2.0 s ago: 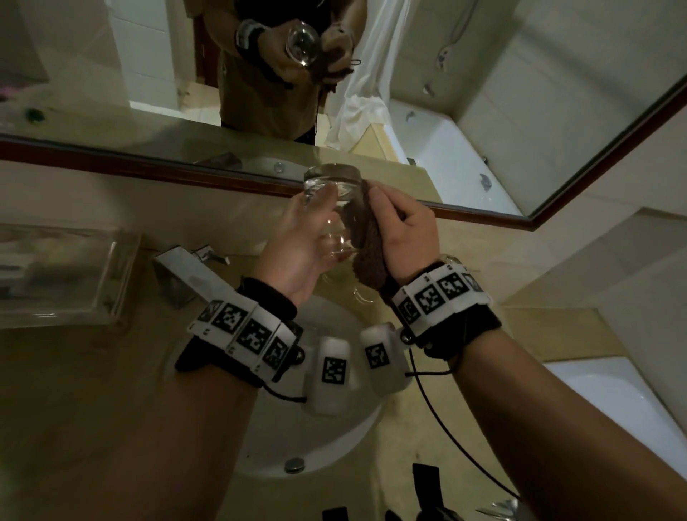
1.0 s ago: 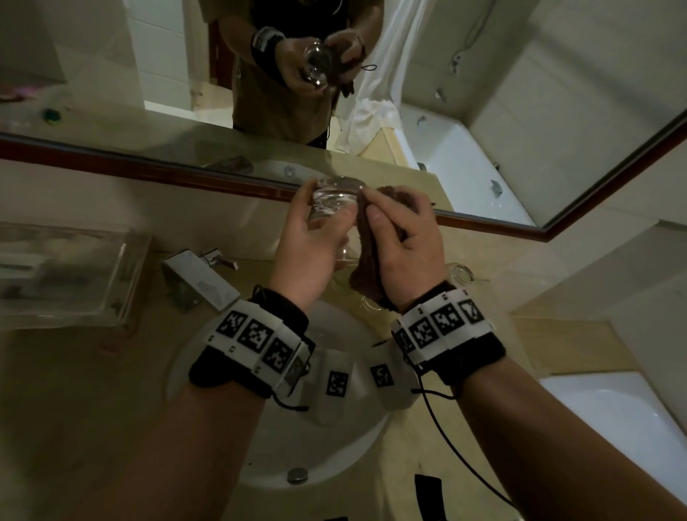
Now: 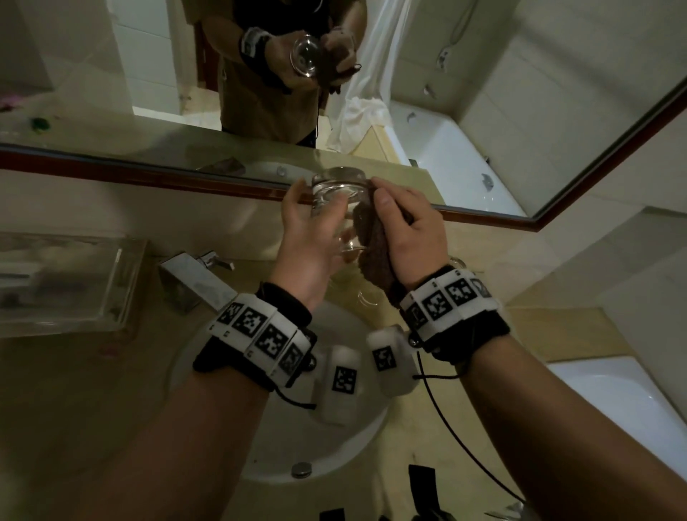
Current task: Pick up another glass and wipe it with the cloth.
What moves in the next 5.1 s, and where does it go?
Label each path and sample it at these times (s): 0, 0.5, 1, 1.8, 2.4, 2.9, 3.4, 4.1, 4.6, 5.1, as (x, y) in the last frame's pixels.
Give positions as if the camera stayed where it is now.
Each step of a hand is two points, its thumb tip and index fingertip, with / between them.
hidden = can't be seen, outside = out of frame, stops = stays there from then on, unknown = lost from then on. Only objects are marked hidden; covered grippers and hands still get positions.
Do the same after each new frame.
clear drinking glass: (341, 211) (332, 201) (325, 202) (325, 206) (344, 209) (333, 203) (325, 204) (330, 208) (331, 190) (364, 184)
dark brown cloth: (374, 249) (363, 238) (359, 243) (360, 252) (374, 247) (366, 245) (361, 251) (365, 251) (366, 237) (392, 232)
left hand: (346, 193)/(318, 179) (336, 183)/(334, 177) (350, 173)/(328, 159) (341, 184)/(327, 168) (351, 175)/(352, 179) (358, 179)/(335, 165) (345, 174)/(335, 168) (359, 186)/(342, 172) (354, 162)/(339, 154) (370, 154)/(372, 159)
right hand: (374, 195)/(369, 179) (366, 182)/(360, 165) (365, 193)/(358, 175) (362, 199)/(355, 184) (378, 193)/(374, 176) (376, 192)/(367, 176) (359, 195)/(356, 176) (368, 196)/(361, 178) (373, 181)/(366, 161) (407, 171)/(398, 154)

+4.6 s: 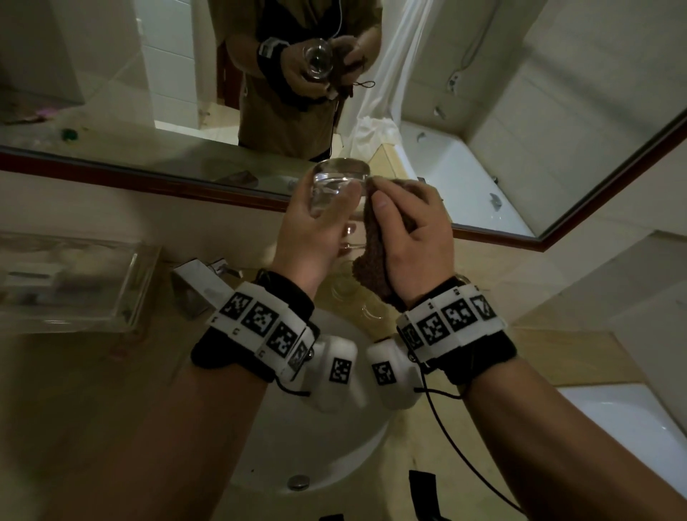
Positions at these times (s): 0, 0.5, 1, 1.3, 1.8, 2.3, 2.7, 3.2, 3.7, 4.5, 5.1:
clear drinking glass: (339, 203) (371, 198) (458, 179) (511, 177) (468, 168) (401, 186) (377, 192) (351, 200) (337, 207) (345, 199) (344, 204)
dark brown cloth: (371, 248) (397, 244) (475, 238) (499, 234) (485, 229) (432, 235) (404, 242) (378, 244) (368, 247) (377, 245) (374, 250)
left hand: (362, 178)/(349, 169) (377, 170)/(380, 176) (477, 154)/(449, 144) (543, 148)/(526, 149) (493, 134)/(460, 128) (408, 168)/(405, 158) (403, 161)/(386, 160) (354, 173)/(356, 173) (360, 175)/(342, 163) (354, 176)/(351, 163) (362, 175)/(353, 166)
right hand: (380, 195)/(374, 177) (412, 187)/(404, 171) (505, 173)/(485, 158) (538, 167)/(521, 150) (516, 149)/(489, 137) (446, 169)/(426, 160) (417, 186)/(408, 166) (387, 188)/(379, 176) (376, 193)/(369, 179) (380, 185)/(367, 180) (386, 190)/(378, 174)

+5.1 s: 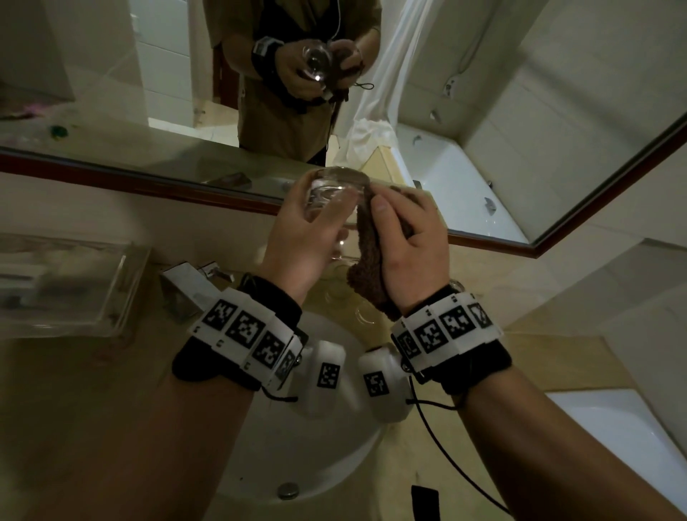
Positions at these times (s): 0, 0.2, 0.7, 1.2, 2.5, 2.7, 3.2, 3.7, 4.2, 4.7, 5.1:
clear drinking glass: (336, 212) (340, 211) (325, 210) (342, 210) (343, 209) (350, 207) (346, 203) (341, 201) (358, 205) (357, 202) (358, 200)
dark brown cloth: (366, 259) (372, 258) (358, 253) (367, 250) (386, 233) (386, 252) (374, 251) (374, 245) (382, 251) (387, 250) (392, 249)
left hand: (354, 183)/(346, 174) (354, 186)/(347, 173) (338, 185)/(333, 175) (344, 183)/(327, 166) (351, 186)/(357, 178) (359, 181)/(363, 176) (369, 176)/(362, 168) (353, 178)/(349, 169) (361, 172)/(363, 161) (370, 179)/(362, 170) (362, 180)/(354, 171)
right hand: (379, 198)/(371, 181) (374, 192)/(365, 183) (365, 194)/(356, 183) (374, 196)/(367, 184) (356, 224)/(369, 186) (384, 194)/(380, 177) (378, 190)/(376, 176) (362, 186)/(370, 168) (390, 187)/(385, 178) (399, 186)/(383, 181) (395, 176)/(383, 172)

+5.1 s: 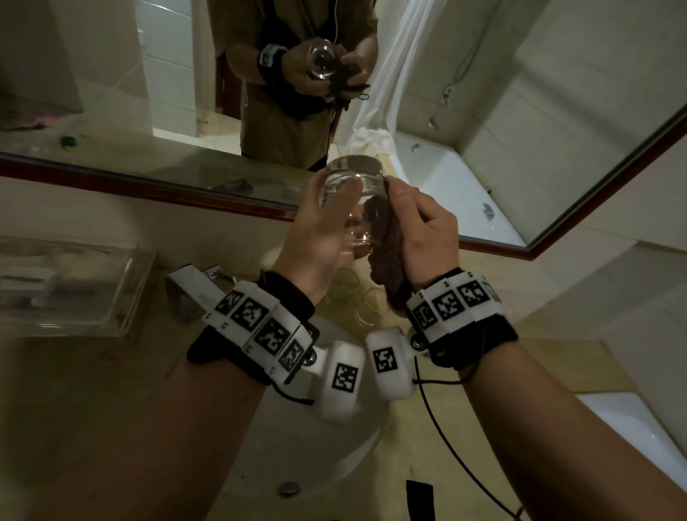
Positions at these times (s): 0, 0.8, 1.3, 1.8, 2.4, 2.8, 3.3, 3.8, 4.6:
clear drinking glass: (354, 201) (345, 202) (354, 214) (356, 212) (354, 215) (326, 215) (345, 214) (342, 216) (355, 215)
dark brown cloth: (386, 247) (378, 249) (385, 252) (390, 253) (389, 254) (404, 249) (389, 258) (386, 256) (381, 235)
left hand: (357, 182)/(350, 174) (372, 172)/(354, 164) (367, 190)/(369, 187) (366, 195)/(368, 180) (361, 190)/(362, 189) (335, 191)/(293, 192) (356, 201)/(329, 183) (353, 202)/(324, 189) (362, 209)/(340, 181)
right hand: (388, 178)/(377, 175) (384, 187)/(376, 177) (390, 192)/(379, 186) (397, 190)/(376, 191) (398, 193)/(377, 191) (413, 195)/(393, 199) (377, 236)/(410, 210) (394, 228)/(388, 201) (350, 249)/(387, 183)

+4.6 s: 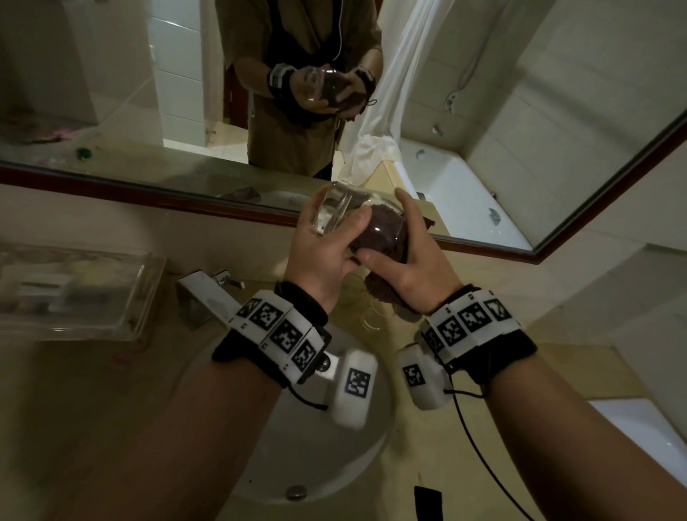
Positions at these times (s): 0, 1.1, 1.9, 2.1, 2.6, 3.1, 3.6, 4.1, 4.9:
clear drinking glass: (360, 220) (347, 215) (407, 203) (434, 194) (428, 206) (394, 218) (349, 212) (358, 195) (399, 225)
dark brown cloth: (384, 240) (365, 228) (423, 221) (447, 212) (440, 222) (410, 235) (371, 231) (380, 215) (417, 240)
left hand: (366, 214)/(345, 188) (358, 209)/(331, 186) (406, 188)/(393, 157) (441, 160)/(423, 157) (448, 181)/(411, 171) (415, 199)/(373, 183) (360, 189)/(330, 166) (363, 169)/(341, 157) (416, 207)/(380, 195)
right hand: (355, 253)/(390, 189) (331, 250)/(364, 181) (390, 242)/(427, 175) (418, 226)/(458, 166) (420, 244)/(429, 194) (389, 255)/(401, 203) (347, 250)/(367, 197) (347, 229)/(368, 178) (403, 260)/(408, 200)

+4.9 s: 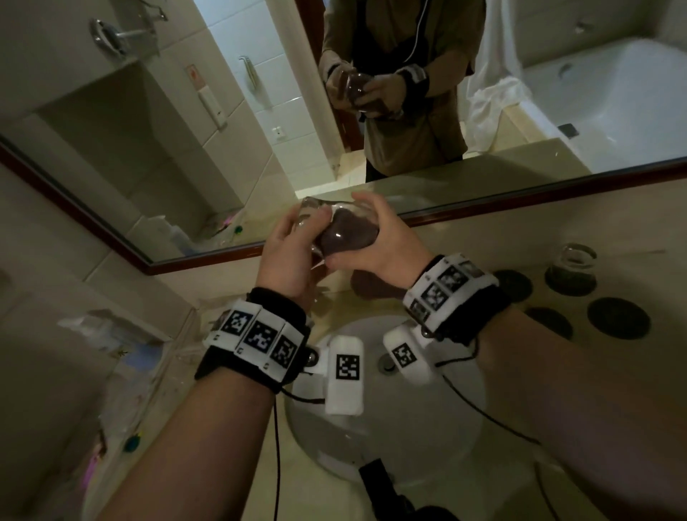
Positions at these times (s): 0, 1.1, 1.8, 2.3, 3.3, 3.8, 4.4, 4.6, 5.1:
clear drinking glass: (338, 228) (334, 224) (329, 224) (329, 219) (322, 219) (321, 216) (328, 212) (322, 207) (321, 217)
dark brown cloth: (355, 236) (355, 235) (341, 228) (342, 225) (337, 229) (341, 228) (359, 243) (337, 212) (335, 221)
left hand: (329, 211)/(322, 206) (325, 209)/(315, 198) (320, 203)/(323, 202) (324, 192)/(319, 199) (318, 199)/(309, 201) (317, 203)/(306, 195) (330, 197)/(313, 185) (313, 176)/(329, 190) (311, 183)/(334, 200)
right hand: (325, 264)/(346, 200) (324, 249)/(333, 217) (313, 261)/(332, 188) (315, 251)/(337, 193) (305, 255)/(328, 195) (309, 246)/(325, 203) (329, 223)/(327, 211) (313, 244)/(330, 168) (313, 255)/(322, 179)

